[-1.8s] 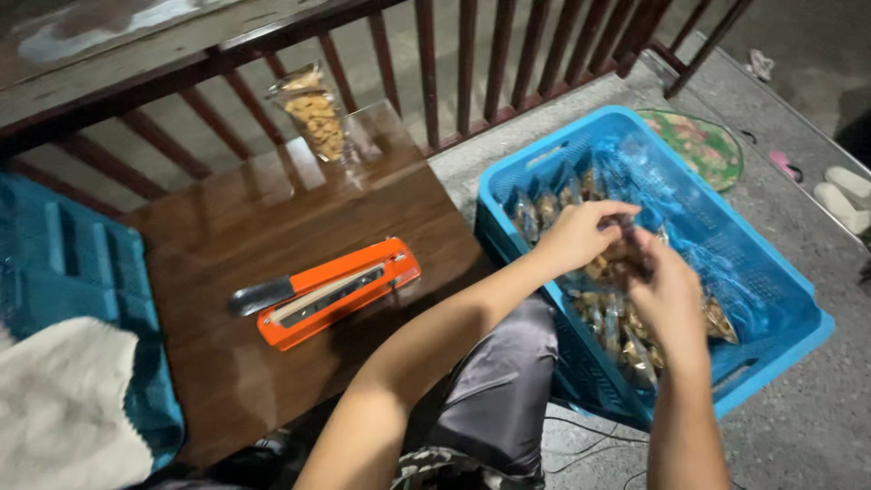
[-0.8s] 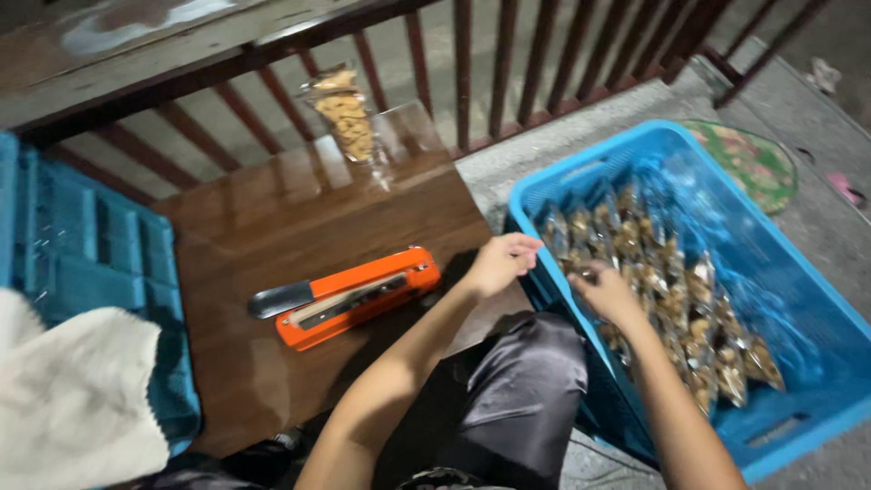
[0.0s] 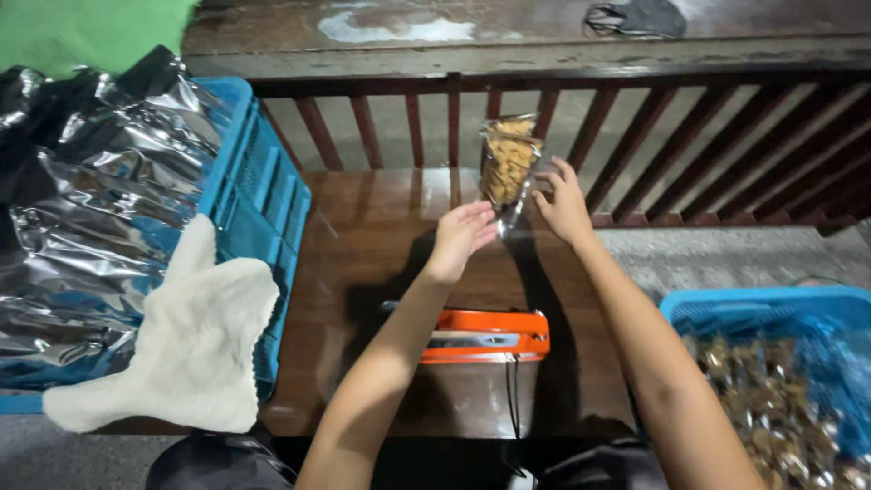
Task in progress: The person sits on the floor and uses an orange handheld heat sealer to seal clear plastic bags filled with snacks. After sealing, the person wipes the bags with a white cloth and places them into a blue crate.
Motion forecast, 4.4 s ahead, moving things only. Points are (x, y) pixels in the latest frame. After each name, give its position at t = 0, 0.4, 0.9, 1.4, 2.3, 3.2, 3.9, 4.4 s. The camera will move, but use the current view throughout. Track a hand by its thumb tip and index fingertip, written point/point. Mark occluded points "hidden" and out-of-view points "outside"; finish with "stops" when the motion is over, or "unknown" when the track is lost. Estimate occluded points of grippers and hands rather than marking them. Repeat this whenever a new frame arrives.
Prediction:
clear snack bag: (509, 170) (508, 170) (542, 209) (502, 385) (469, 402) stops
left hand: (484, 215)/(489, 206) (452, 225)/(457, 216) (476, 228)/(464, 197) (459, 314)/(458, 309) (398, 325)/(400, 324) stops
right hand: (535, 193)/(539, 174) (535, 166)/(534, 148) (570, 178)/(566, 164) (499, 430)/(522, 364) (467, 415)/(464, 394) stops

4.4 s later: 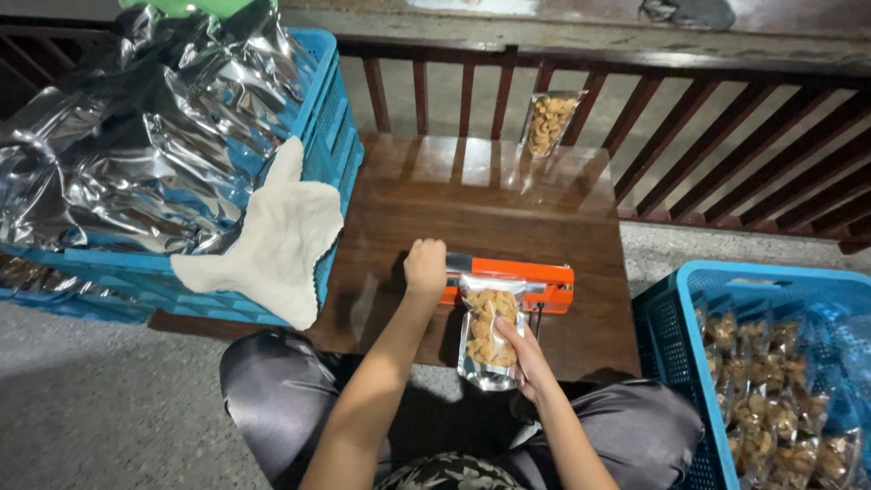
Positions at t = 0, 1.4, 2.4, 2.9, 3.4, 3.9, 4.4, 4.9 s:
clear snack bag: (490, 331) (624, 376) outside outside (731, 453) hidden hidden hidden
left hand: (435, 254)/(438, 254) (593, 294)/(598, 285) (832, 468)/(852, 476) (772, 478)/(778, 478) (731, 447)/(729, 440) (667, 280)/(676, 272) (543, 179)/(546, 172) (514, 158)/(516, 147)
right hand: (500, 321)/(493, 315) (625, 390)/(632, 347) outside outside (690, 434)/(691, 428) (771, 388)/(759, 376) (590, 188)/(580, 192) (548, 137)/(558, 121)

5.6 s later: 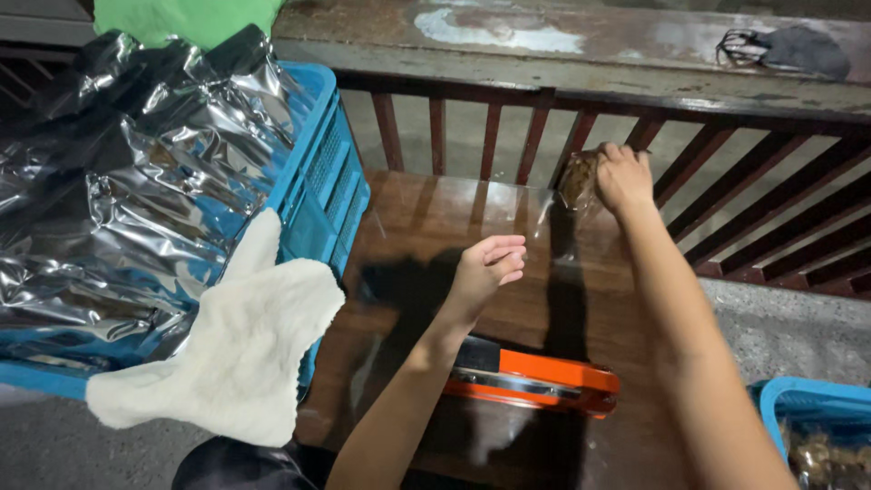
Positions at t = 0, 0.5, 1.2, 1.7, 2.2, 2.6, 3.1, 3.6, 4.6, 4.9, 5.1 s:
clear snack bag: (578, 180) (597, 290) (527, 455) (514, 449) (519, 450) (520, 450) (518, 446) (518, 447) (520, 459) outside outside
orange heat sealer: (524, 380) (524, 380) (524, 380) (532, 384) (533, 395) (534, 390) (532, 393) (532, 393) (553, 432) stops
left hand: (516, 257)/(521, 241) (596, 317)/(576, 257) (500, 428)/(489, 417) (467, 373)/(468, 356) (457, 378)/(460, 371) (455, 367)/(459, 369) (453, 366)/(458, 366) (453, 365)/(458, 365) (459, 415)/(462, 389) (497, 464)/(508, 441) (519, 476)/(539, 460)
right hand: (600, 169)/(599, 157) (654, 290)/(655, 274) outside outside/(527, 488) outside/(528, 486) outside/(525, 486) outside/(524, 488) outside/(521, 487) outside outside outside

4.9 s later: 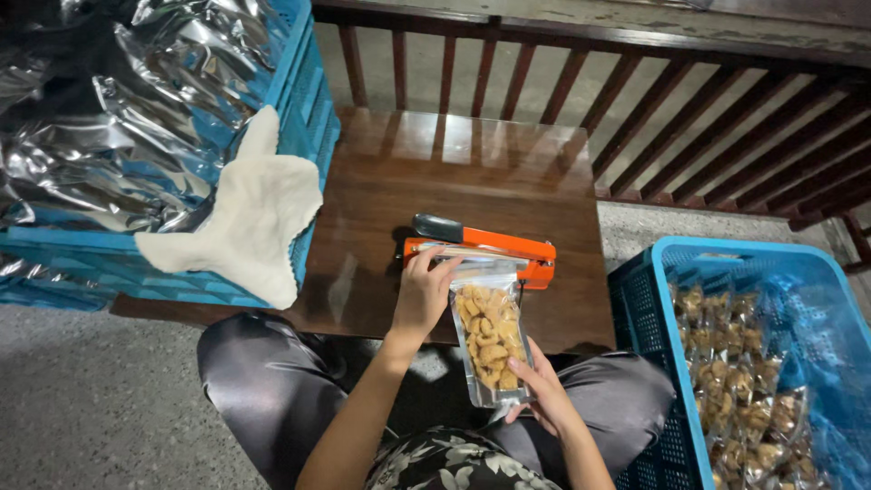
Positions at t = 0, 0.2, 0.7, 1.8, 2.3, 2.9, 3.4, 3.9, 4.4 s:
clear snack bag: (490, 335) (507, 340) (578, 350) outside (749, 475) hidden hidden hidden hidden
white cloth: (253, 218) (253, 218) (253, 218) (253, 218) (253, 218) (253, 218) (253, 218) (319, 191) (320, 216)
left hand: (452, 275)/(459, 256) (468, 273)/(480, 258) (558, 275)/(564, 268) outside (775, 447)/(836, 466) (706, 454)/(718, 457) (579, 303)/(582, 294) (296, 217)/(281, 200) (220, 185)/(218, 180)
right hand: (511, 360)/(506, 333) (527, 367)/(523, 336) (583, 393)/(597, 347) outside outside/(747, 484) (674, 453)/(672, 448) (693, 362)/(688, 352) (432, 272)/(415, 274) (302, 244)/(277, 248)

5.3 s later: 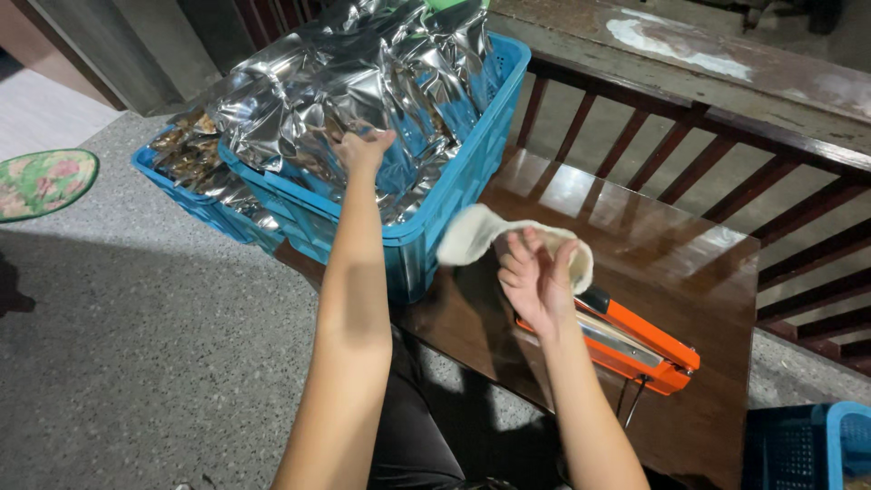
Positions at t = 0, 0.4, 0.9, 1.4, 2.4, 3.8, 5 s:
clear snack bag: hidden (384, 106) (504, 268) (554, 309) (558, 364) (534, 372) (558, 395)
white cloth: (510, 242) (497, 286) (507, 332) (562, 356) (595, 386) (607, 346) (610, 318)
left hand: (394, 132)/(352, 127) (413, 102)/(369, 85) (512, 293)/(498, 258) (540, 352)/(542, 292) (580, 286)/(586, 282) (574, 307)/(562, 297) (603, 323)/(615, 316)
right hand: (570, 244)/(529, 239) (470, 297)/(478, 277) (515, 331)/(508, 325) (560, 345)/(564, 317) (616, 354)/(626, 332) (596, 364)/(614, 339) (608, 355)/(612, 327)

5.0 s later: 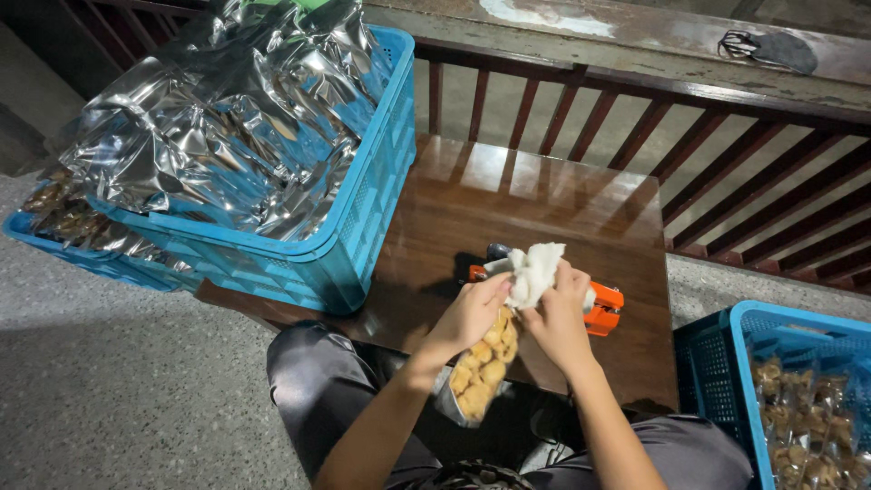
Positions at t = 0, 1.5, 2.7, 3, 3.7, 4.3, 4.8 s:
clear snack bag: (482, 361) (482, 335) (484, 332) (487, 320) (472, 340) (507, 327) (500, 319)
white cloth: (538, 275) (552, 273) (558, 288) (588, 288) (526, 310) (539, 342) (542, 311)
left hand: (508, 283)/(519, 274) (511, 256)/(531, 262) (518, 273)/(541, 266) (493, 255)/(499, 253) (482, 265)/(499, 263) (495, 235)/(488, 235) (517, 290)/(512, 268)
right hand: (524, 312)/(522, 285) (540, 305)/(535, 278) (559, 307)/(551, 290) (597, 286)/(599, 264) (541, 310)/(533, 282) (541, 322)/(532, 303) (524, 329)/(521, 306)

